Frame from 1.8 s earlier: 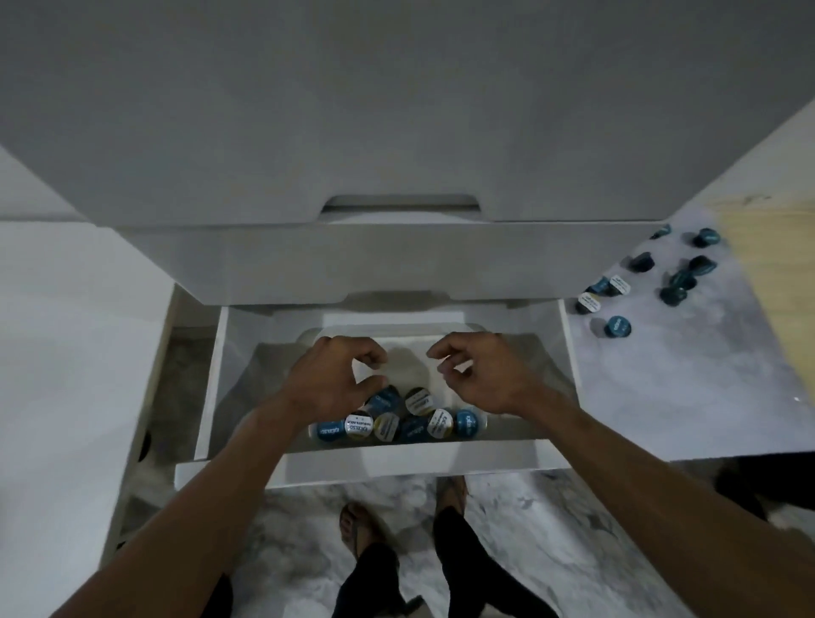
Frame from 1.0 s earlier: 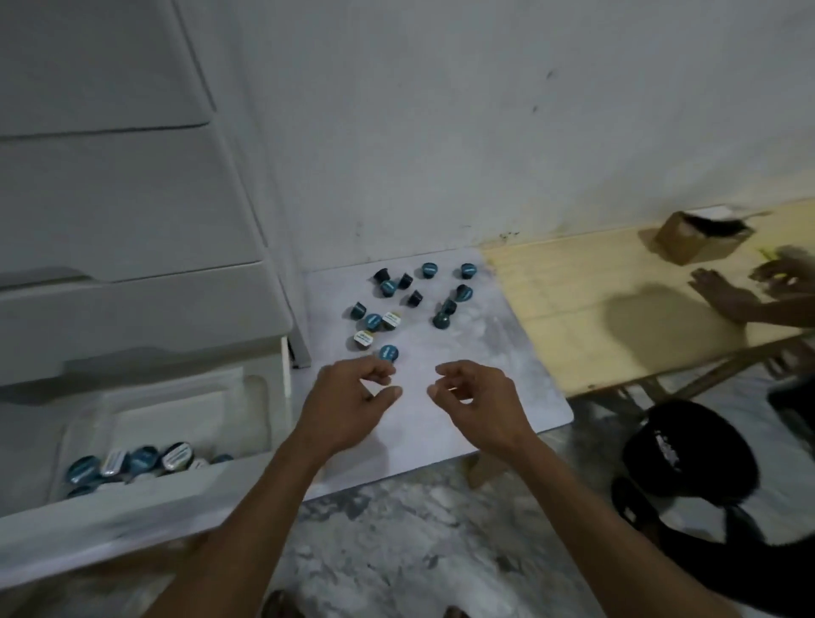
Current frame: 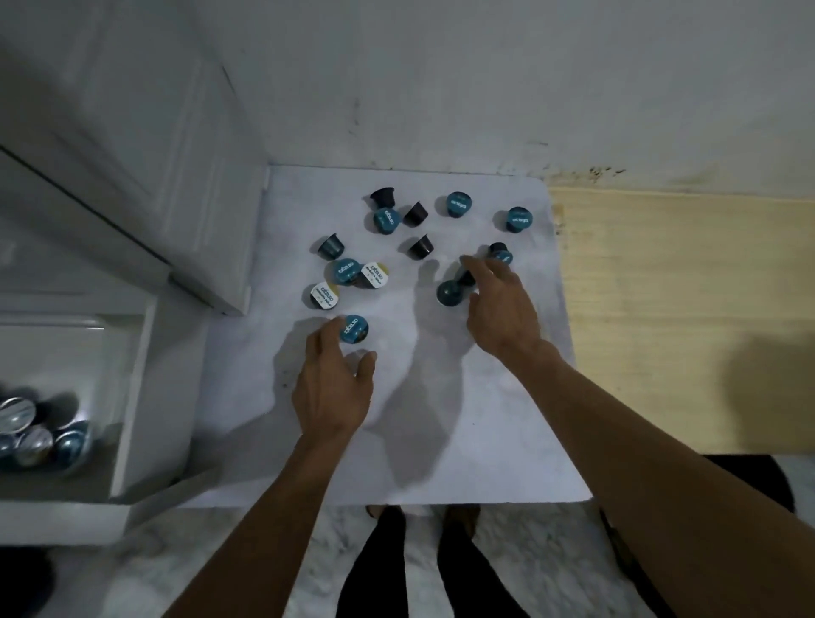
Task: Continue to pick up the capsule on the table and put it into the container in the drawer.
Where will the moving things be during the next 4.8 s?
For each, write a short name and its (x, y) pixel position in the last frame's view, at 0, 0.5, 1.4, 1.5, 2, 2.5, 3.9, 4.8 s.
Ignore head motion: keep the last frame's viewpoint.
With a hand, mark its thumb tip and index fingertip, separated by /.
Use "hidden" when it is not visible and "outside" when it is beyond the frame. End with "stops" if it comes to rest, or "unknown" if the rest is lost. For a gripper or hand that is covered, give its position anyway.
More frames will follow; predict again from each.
teal-lidded coffee capsule: (353, 329) (358, 331) (292, 399) (204, 437) outside outside (32, 386) (43, 410)
teal-lidded coffee capsule: (466, 276) (482, 287) (397, 357) (329, 381) outside outside (64, 389) (67, 414)
left hand: (371, 351)/(342, 321) (369, 337)/(350, 324) (306, 421)/(286, 394) (224, 461)/(194, 429) outside outside (33, 391)/(18, 375) outside
right hand: (481, 302)/(468, 258) (482, 292)/(485, 282) (393, 376)/(404, 353) (325, 408)/(337, 377) outside outside (52, 388)/(58, 362) (40, 386)/(48, 349)

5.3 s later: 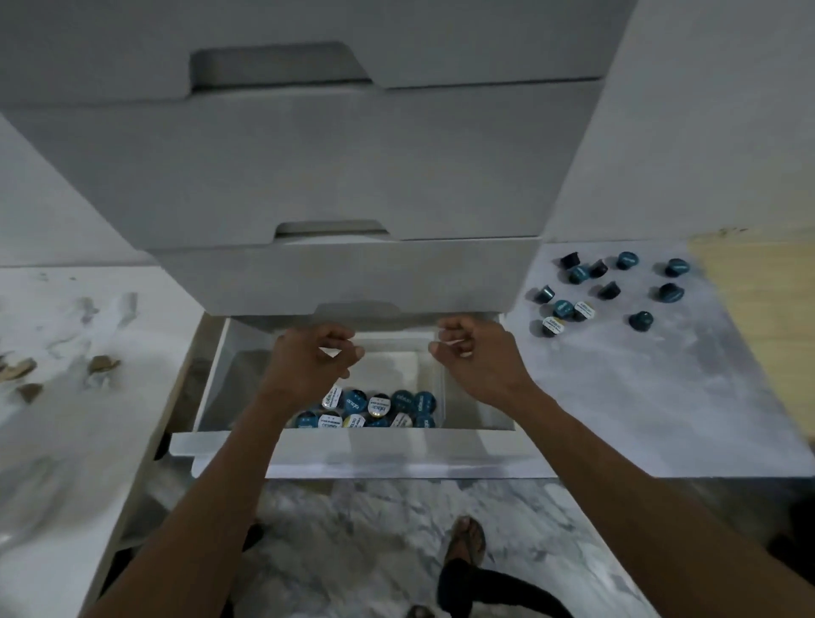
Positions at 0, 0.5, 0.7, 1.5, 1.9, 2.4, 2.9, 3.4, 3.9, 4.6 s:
white-lidded dark coffee capsule: (641, 321) (641, 321) (641, 321) (641, 321) (645, 307) (648, 311) (646, 315) (659, 312) (502, 386) (285, 376)
teal-lidded coffee capsule: (670, 293) (670, 293) (670, 293) (670, 293) (670, 294) (681, 295) (679, 302) (703, 299) (593, 364) (376, 365)
left hand: (360, 350)/(353, 339) (530, 364)/(523, 349) (622, 334)/(615, 320) (658, 316)/(647, 296) (655, 313)/(650, 303) (660, 313)/(651, 303) (659, 322)/(646, 309) (670, 324)/(661, 308) (511, 404)/(499, 382) (290, 387)/(280, 376)
right hand: (433, 346)/(439, 332) (609, 359)/(621, 330) (717, 322)/(731, 297) (691, 297)/(672, 282) (668, 292)/(663, 289) (677, 297)/(681, 282) (680, 309)/(685, 296) (705, 309)/(712, 292) (593, 385)/(603, 359) (375, 379)/(379, 365)

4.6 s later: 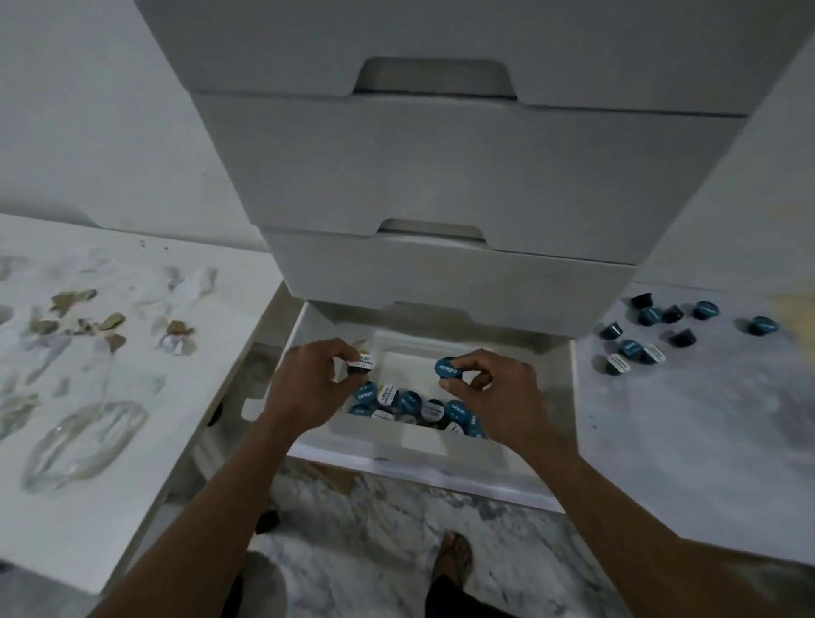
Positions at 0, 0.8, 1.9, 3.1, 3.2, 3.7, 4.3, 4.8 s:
white-lidded dark coffee capsule: (360, 363) (382, 362) (376, 369) (390, 374) stops
teal-lidded coffee capsule: (447, 368) (402, 365) (394, 370) (411, 378) stops
left hand: (363, 374)/(356, 362) (379, 366)/(380, 357) (378, 360)/(387, 343) (753, 416)/(738, 392) outside/(806, 366) (797, 321)/(769, 302) (722, 320)/(697, 301) (722, 315)/(705, 303)
right hand: (445, 381)/(450, 368) (405, 374)/(403, 362) (411, 372)/(401, 358) (814, 428)/(808, 406) outside outside (749, 333)/(764, 323) (756, 328)/(766, 324)

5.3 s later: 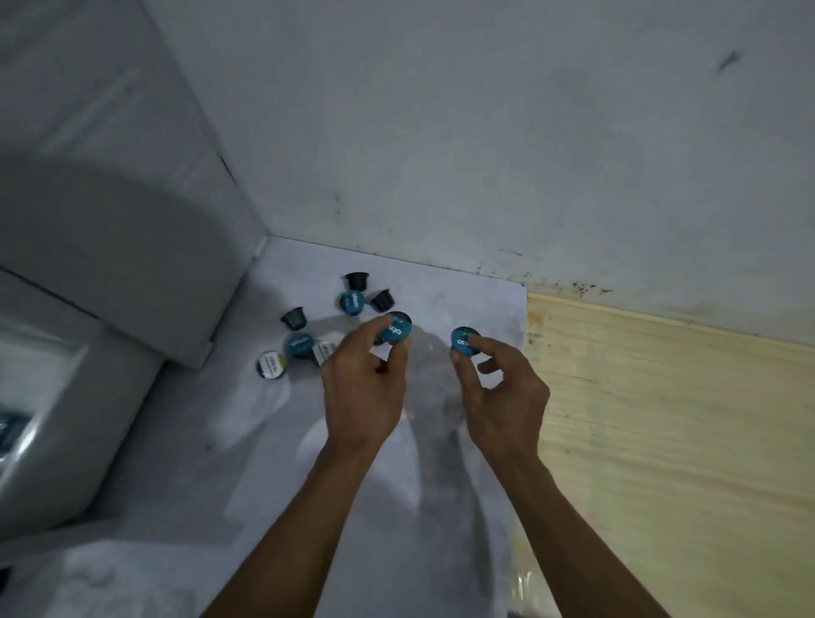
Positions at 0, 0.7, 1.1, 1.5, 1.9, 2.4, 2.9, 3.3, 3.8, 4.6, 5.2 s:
teal-lidded coffee capsule: (395, 327) outside outside outside outside outside outside outside stops
teal-lidded coffee capsule: (465, 340) outside outside outside (2, 367) (15, 373) (8, 377) outside stops
left hand: (404, 338)/(393, 318) outside outside outside outside outside outside outside outside outside (315, 385)/(300, 356)
right hand: (457, 356)/(472, 338) outside outside outside outside outside/(1, 364) outside outside outside (31, 501)/(81, 461) (392, 370)/(403, 345)

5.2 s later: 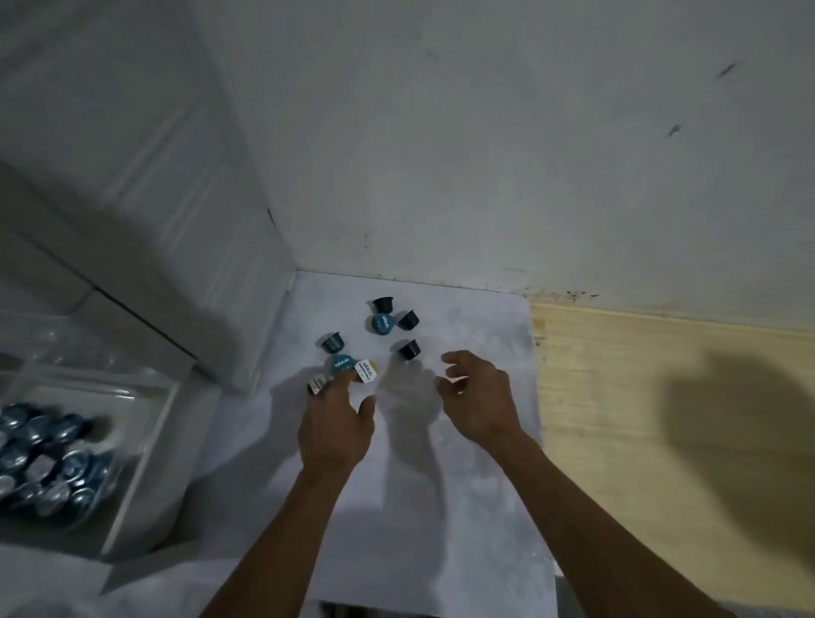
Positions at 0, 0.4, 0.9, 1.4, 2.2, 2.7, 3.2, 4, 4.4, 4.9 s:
white-lidded dark coffee capsule: (364, 371) (364, 371) (370, 374) (357, 388) outside outside (69, 409) (91, 420) (88, 424) (88, 433)
teal-lidded black coffee capsule: (409, 349) (409, 349) (411, 360) (405, 371) outside (31, 436) (96, 414) (101, 425) (98, 429) (93, 437)
left hand: (371, 397)/(353, 374) (372, 385)/(356, 368) (378, 380)/(359, 371) (366, 394)/(354, 384) outside outside (63, 417)/(82, 402) (82, 434)/(94, 413) (84, 424)/(90, 408) (73, 432)/(94, 411)
right hand: (439, 378)/(444, 356) (408, 358)/(412, 334) (411, 374)/(417, 357) (408, 387)/(412, 371) outside (26, 454)/(33, 438) (96, 428)/(98, 419) (92, 441)/(109, 422) (97, 430)/(106, 413) (86, 435)/(101, 425)

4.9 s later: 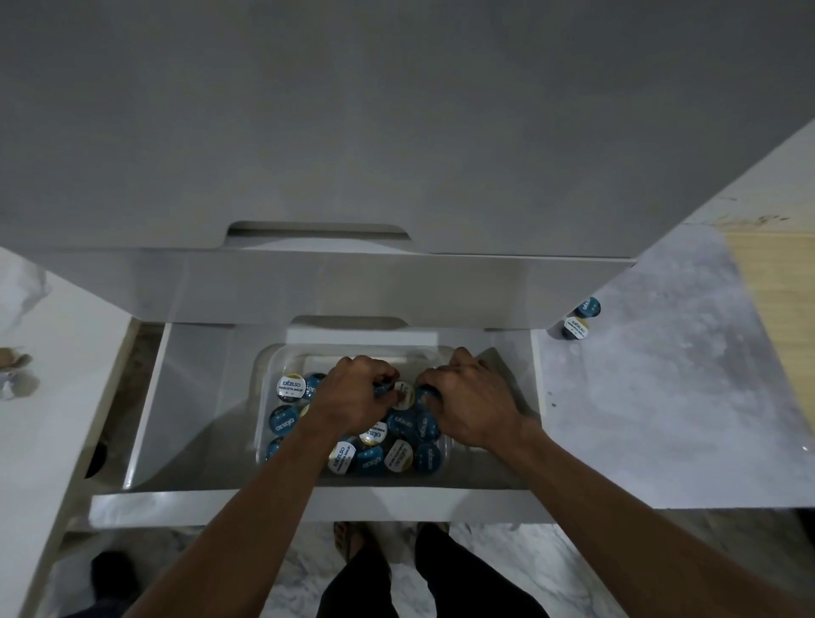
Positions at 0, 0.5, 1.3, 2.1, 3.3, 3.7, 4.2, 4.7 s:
white-lidded dark coffee capsule: (574, 327) (574, 327) (574, 327) (574, 327) (614, 339) (664, 398) (306, 547) (272, 379)
teal-lidded coffee capsule: (588, 307) (588, 307) (588, 307) (588, 307) (624, 317) (680, 357) (490, 492) (361, 375)
left hand: (399, 394)/(398, 373) (374, 385)/(369, 358) (547, 430)/(531, 415) (621, 330)/(588, 310) (623, 344)/(614, 333) (676, 414)/(662, 396) (331, 564)/(304, 557) (284, 389)/(272, 374)
right hand: (424, 393)/(419, 385) (426, 383)/(416, 366) (657, 420)/(656, 381) (663, 314)/(653, 292) (629, 332)/(631, 316) (690, 388)/(690, 352) (495, 522)/(503, 496) (364, 392)/(366, 377)

